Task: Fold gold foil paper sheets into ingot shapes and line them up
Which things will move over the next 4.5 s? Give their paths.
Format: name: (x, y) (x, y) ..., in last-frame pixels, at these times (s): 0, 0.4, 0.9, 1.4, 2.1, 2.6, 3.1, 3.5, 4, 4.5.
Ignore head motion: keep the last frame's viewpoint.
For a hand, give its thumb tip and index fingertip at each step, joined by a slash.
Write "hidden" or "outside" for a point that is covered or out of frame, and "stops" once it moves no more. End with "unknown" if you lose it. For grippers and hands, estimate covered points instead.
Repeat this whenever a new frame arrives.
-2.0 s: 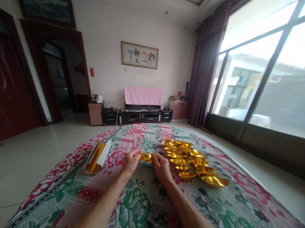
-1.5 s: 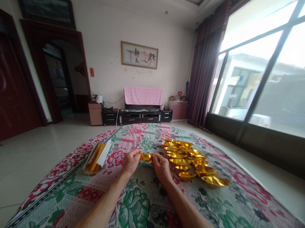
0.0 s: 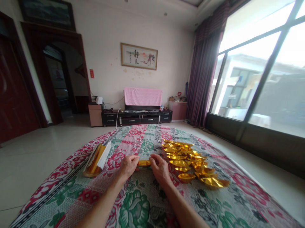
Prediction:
gold foil paper ingot: (144, 163) (144, 164) (142, 160) (142, 160) (139, 165) (140, 168) (142, 170) (142, 170) (140, 160) (141, 160)
left hand: (138, 157)/(140, 163) (139, 159)/(140, 157) (135, 158)/(136, 155) (135, 157)/(136, 155) (134, 161)/(137, 157) (136, 161)/(138, 159) (138, 160)/(142, 159) (138, 160)/(142, 159) (133, 156)/(135, 154) (135, 157)/(138, 155)
right hand: (151, 158)/(150, 156) (152, 158)/(150, 156) (152, 166)/(148, 157) (153, 164)/(150, 155) (154, 162)/(149, 157) (147, 163)/(145, 162) (147, 163)/(144, 165) (148, 163)/(145, 165) (147, 162)/(145, 160) (150, 159)/(147, 159)

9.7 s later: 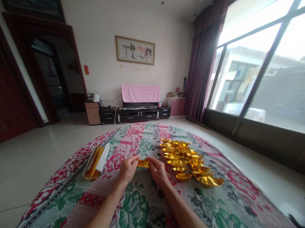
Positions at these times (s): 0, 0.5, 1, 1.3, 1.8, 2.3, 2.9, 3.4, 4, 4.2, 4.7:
right hand: (150, 161)/(146, 159) (151, 160)/(147, 158) (150, 161)/(146, 159) (150, 161)/(146, 159) (149, 161)/(146, 160) (149, 161)/(146, 160) (150, 159)/(147, 160) (150, 160)/(146, 163) stops

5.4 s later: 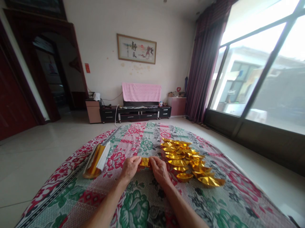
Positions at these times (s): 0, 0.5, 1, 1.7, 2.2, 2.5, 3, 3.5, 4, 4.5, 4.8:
gold foil paper ingot: (145, 162) (145, 160) (145, 164) (144, 163) (145, 171) (148, 172) (149, 173) (143, 158) (145, 161) stops
left hand: (142, 157)/(144, 158) (139, 157)/(141, 158) (137, 160)/(141, 157) (135, 160)/(141, 154) (140, 162)/(145, 156) (142, 163)/(147, 157) (143, 163)/(148, 159) (134, 160)/(138, 157) (140, 159)/(143, 157) stops
right hand: (151, 158)/(148, 163) (153, 156)/(150, 155) (155, 155)/(149, 156) (151, 158)/(148, 159) (149, 161)/(145, 164) (149, 161)/(145, 162) (150, 161)/(146, 160) (151, 160)/(149, 155) (150, 158)/(147, 160) stops

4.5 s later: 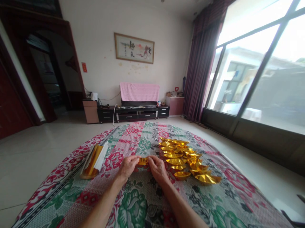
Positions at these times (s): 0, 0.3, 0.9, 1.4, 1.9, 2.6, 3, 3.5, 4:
left hand: (140, 158)/(142, 157) (140, 158)/(141, 156) (140, 155)/(138, 152) (137, 157)/(139, 156) (143, 162)/(145, 164) (138, 158)/(141, 156) (139, 158)/(142, 156) (139, 157)/(141, 156) (139, 158)/(143, 159)

